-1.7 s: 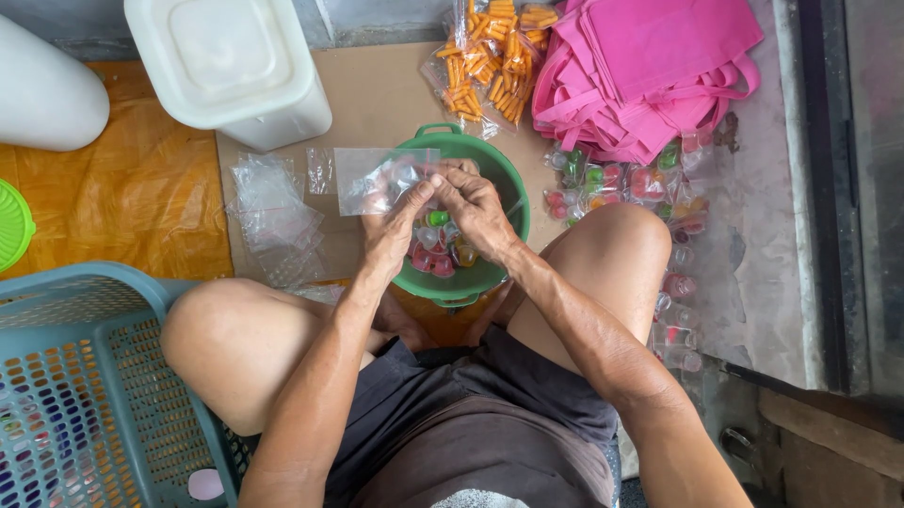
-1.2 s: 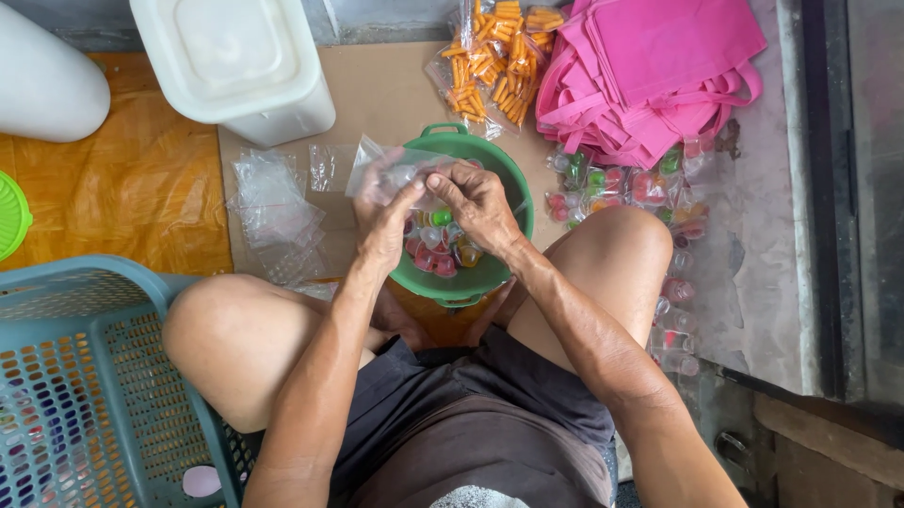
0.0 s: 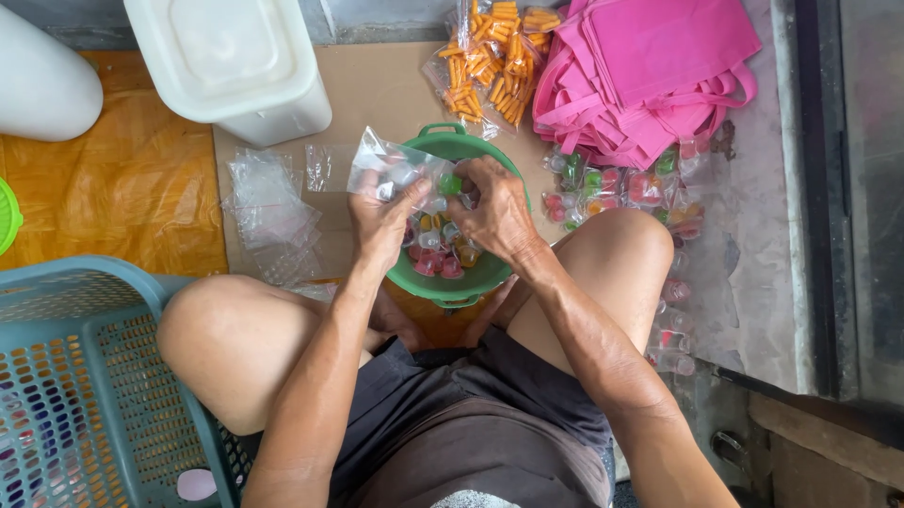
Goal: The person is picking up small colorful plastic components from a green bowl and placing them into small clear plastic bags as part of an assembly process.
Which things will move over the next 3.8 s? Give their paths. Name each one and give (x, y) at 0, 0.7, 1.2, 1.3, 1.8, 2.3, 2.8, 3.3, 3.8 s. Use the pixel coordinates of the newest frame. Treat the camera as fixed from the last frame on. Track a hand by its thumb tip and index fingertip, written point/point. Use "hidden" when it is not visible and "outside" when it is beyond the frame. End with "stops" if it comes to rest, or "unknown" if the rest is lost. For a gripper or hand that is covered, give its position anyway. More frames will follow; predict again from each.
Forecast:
green jelly cup: (449, 185) (406, 181) (400, 186) (399, 185) (409, 185) (404, 184) (411, 188) (411, 188) hidden
green jelly cup: hidden hidden hidden hidden (455, 187) (454, 178) (441, 179) (431, 170) (422, 163)
right hand: (452, 198)/(455, 175) (477, 189)/(476, 184) (482, 221)/(482, 220) (481, 213)/(478, 211) (447, 205)/(457, 180) (446, 194)/(471, 168) (445, 194)/(449, 178) (445, 181)/(453, 173) (450, 181)/(443, 172)

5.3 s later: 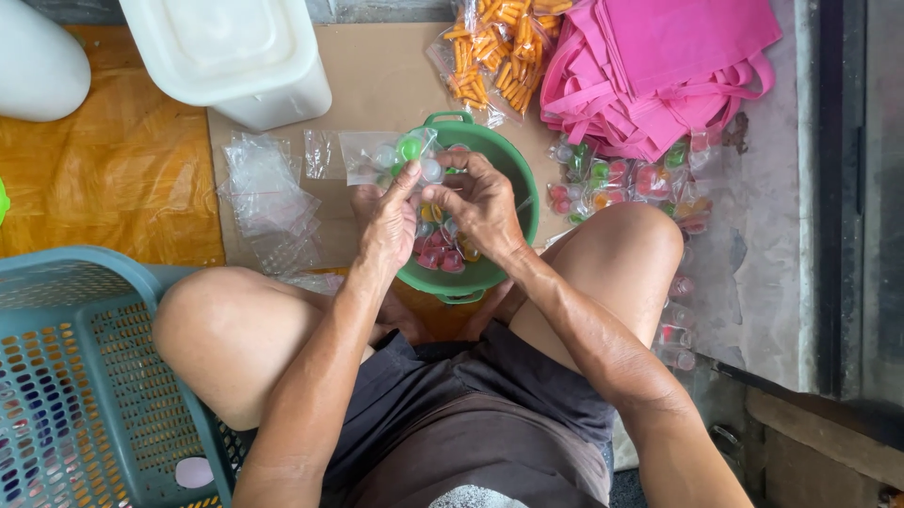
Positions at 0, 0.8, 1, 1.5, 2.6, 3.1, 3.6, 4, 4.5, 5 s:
small clear plastic bag: (391, 158) (395, 161) (393, 161) (430, 169) (434, 183) (435, 189) (439, 193) (437, 190) (438, 195) (448, 191)
green jelly cup: hidden hidden hidden (430, 189) (436, 204) (442, 208) (446, 212) (444, 209) (445, 205) (459, 200)
green jelly cup: (410, 147) (406, 150) (400, 150) (422, 168) (422, 193) (427, 197) (431, 201) (428, 199) (430, 205) (442, 199)
white jelly cup: (384, 157) (381, 160) (375, 160) (407, 187) (419, 212) (422, 215) (427, 221) (426, 218) hidden hidden
left hand: (422, 167)/(403, 163) (420, 168)/(423, 152) (412, 168)/(417, 155) (390, 157)/(408, 140) (416, 162)/(419, 164) (424, 166)/(428, 168) (429, 171)/(432, 175) (418, 167)/(422, 171) (434, 177)/(405, 151) (427, 174)/(403, 157)
right hand: (426, 192)/(434, 165) (444, 173)/(429, 158) (437, 175)/(426, 162) (458, 166)/(453, 169) (460, 160)/(474, 148) (453, 167)/(469, 148) (449, 170)/(465, 151) (453, 166)/(473, 148) (450, 181)/(465, 162) (464, 166)/(486, 158)

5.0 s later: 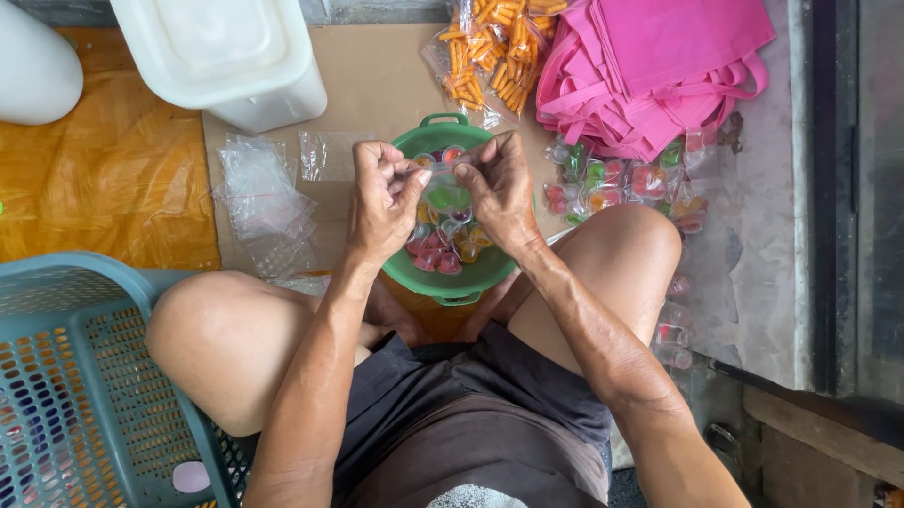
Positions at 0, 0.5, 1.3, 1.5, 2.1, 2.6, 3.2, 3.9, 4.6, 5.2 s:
small clear plastic bag: (444, 190) (438, 186) (442, 206) (615, 150) (608, 202) (596, 183) stops
small clear plastic bag: hidden hidden hidden hidden hidden hidden (242, 194) (187, 153) (413, 264) (393, 190)
green jelly cup: (455, 199) (453, 192) (581, 183) (630, 180) hidden hidden hidden hidden hidden hidden
green jelly cup: (438, 199) (436, 193) (452, 216) (619, 148) hidden hidden hidden hidden hidden hidden
left hand: (422, 174)/(399, 157) (406, 170)/(385, 160) (421, 166)/(396, 163) (400, 150)/(379, 145) (417, 156)/(397, 149) (294, 174)/(259, 163) (283, 246)/(279, 228) (180, 178)/(162, 161) (416, 244)/(420, 223) (423, 199)/(414, 185)
right hand: (460, 166)/(482, 157) (461, 162)/(490, 154) (458, 211)/(458, 198) (642, 146)/(647, 140) (640, 204)/(622, 210) (748, 159)/(742, 154) (647, 218)/(677, 194) (567, 205)/(581, 182) (436, 249)/(444, 221) (433, 192)/(445, 191)

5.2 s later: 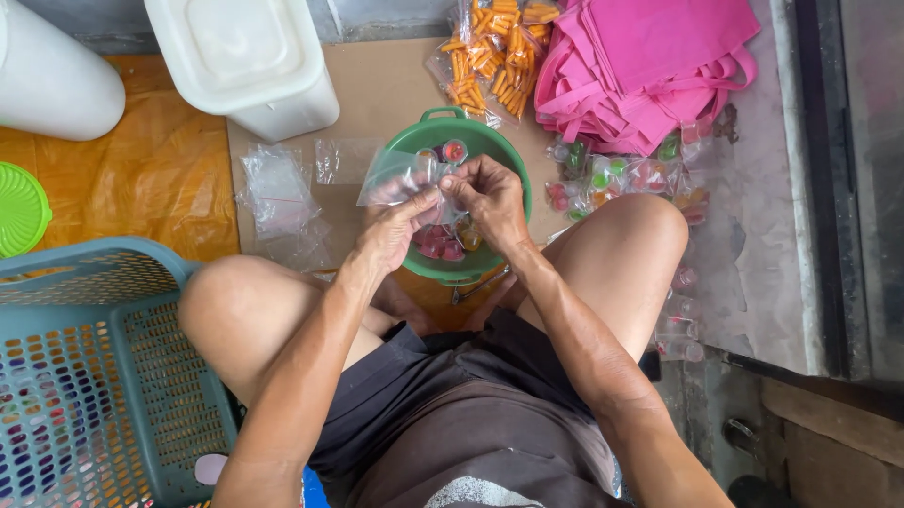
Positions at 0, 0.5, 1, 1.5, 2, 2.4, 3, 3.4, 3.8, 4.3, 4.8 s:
small clear plastic bag: (405, 183) (393, 183) (406, 182) (422, 167) (418, 178) (417, 174) (396, 169) (406, 168) stops
orange jelly cup: hidden hidden (444, 176) (443, 178) (435, 182) (406, 163) (386, 161) (394, 160) stops
left hand: (434, 188)/(426, 176) (412, 170)/(411, 181) (432, 184)/(431, 179) (463, 205)/(438, 152) (429, 173)/(423, 153) (429, 171)/(418, 154) (421, 172)/(401, 157) (424, 169)/(407, 156) (429, 172)/(406, 160) (435, 175)/(416, 164) (442, 178)/(413, 156)
right hand: (443, 180)/(455, 180) (470, 216)/(471, 219) (447, 194)/(437, 198) (456, 187)/(475, 186) (466, 193)/(453, 199) (457, 183)/(444, 171) (461, 237)/(469, 224) (473, 174)/(479, 175) (475, 171)/(480, 175) (470, 168)/(474, 171) (461, 171)/(465, 173)

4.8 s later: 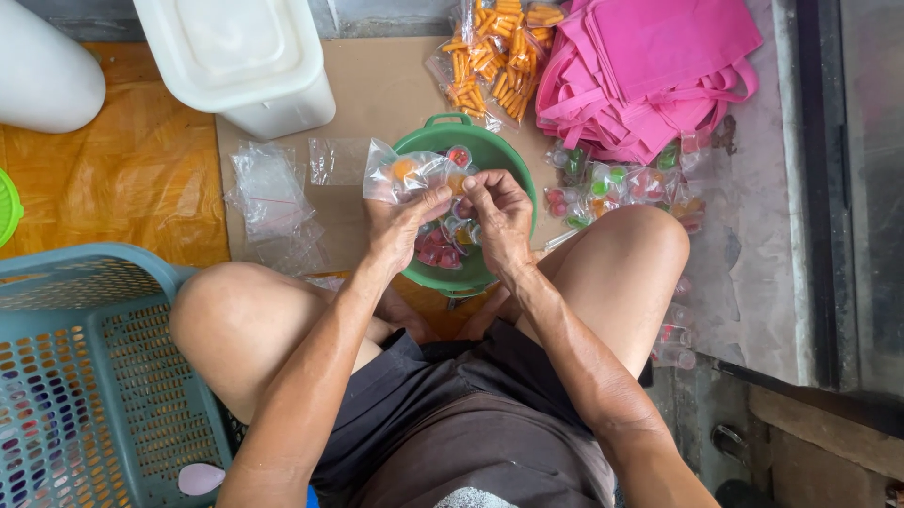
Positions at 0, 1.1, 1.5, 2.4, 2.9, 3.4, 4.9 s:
orange jelly cup: (401, 168) (404, 170) (404, 171) (395, 171) (369, 164) (370, 167) (392, 172)
orange jelly cup: (456, 183) (437, 186) (425, 186) (399, 187) (381, 182) (380, 184) (399, 190)
left hand: (449, 187)/(419, 163) (455, 187)/(427, 158) (426, 170)/(425, 178) (433, 182)/(405, 152) (424, 177)/(384, 146) (427, 173)/(391, 154) (447, 185)/(415, 159)
right hand: (468, 180)/(472, 182) (456, 197)/(456, 191) (435, 206)/(435, 191) (446, 210)/(431, 196) (435, 259)/(435, 243) (427, 269)/(419, 258) (467, 202)/(469, 175)

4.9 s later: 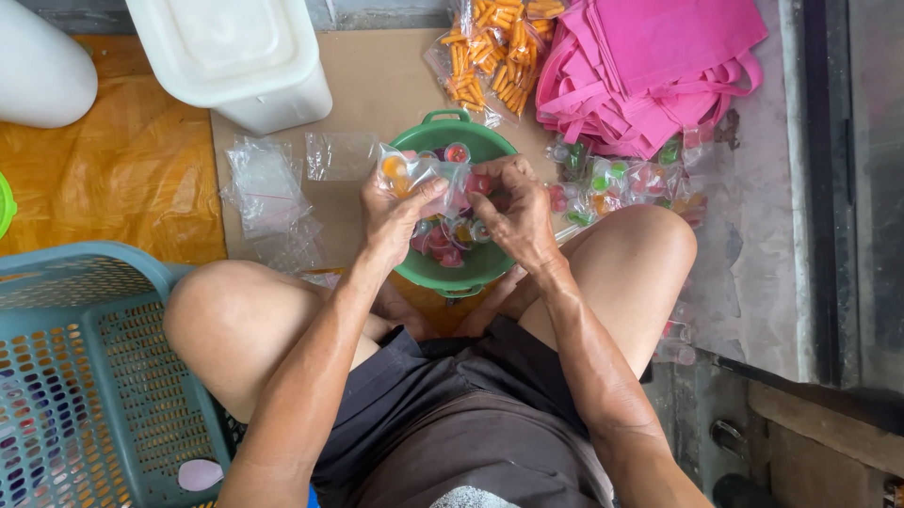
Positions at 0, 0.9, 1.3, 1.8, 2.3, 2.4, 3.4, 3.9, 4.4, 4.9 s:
small clear plastic bag: (421, 178) (402, 168) (406, 169) (398, 166) (401, 165) (403, 166) (426, 173) (430, 174) (457, 204) (460, 203)
orange jelly cup: (393, 167) (375, 157) (378, 157) (369, 157) (373, 158) (375, 157) (394, 165) (400, 173) (444, 229) (446, 229)
orange jelly cup: (400, 185) (387, 175) (391, 175) (383, 174) (385, 175) (387, 174) (406, 181) (419, 191) (464, 224) (466, 221)
red jelly cup: (477, 183) (419, 164) (421, 165) (411, 160) (415, 163) (417, 162) (424, 164) (428, 168) (449, 210) (451, 208)
red jelly cup: hidden hidden hidden hidden (441, 227) (452, 214) (446, 182) (444, 188) (467, 206) (470, 203)
left hand: (448, 180)/(416, 153) (434, 173)/(395, 145) (439, 173)/(400, 145) (426, 168)/(389, 143) (430, 169)/(394, 144) (432, 170)/(396, 144) (439, 175)/(416, 149) (424, 168)/(417, 154) (450, 179)/(453, 183) (452, 180)/(450, 187)
right hand: (469, 198)/(471, 170) (439, 254)/(447, 242) (426, 265)/(421, 256) (413, 258)/(413, 245) (432, 241)/(443, 220) (446, 225)/(458, 207) (461, 189)/(462, 189) (474, 184)/(469, 181) (478, 186)/(495, 161) (490, 181)/(507, 164)

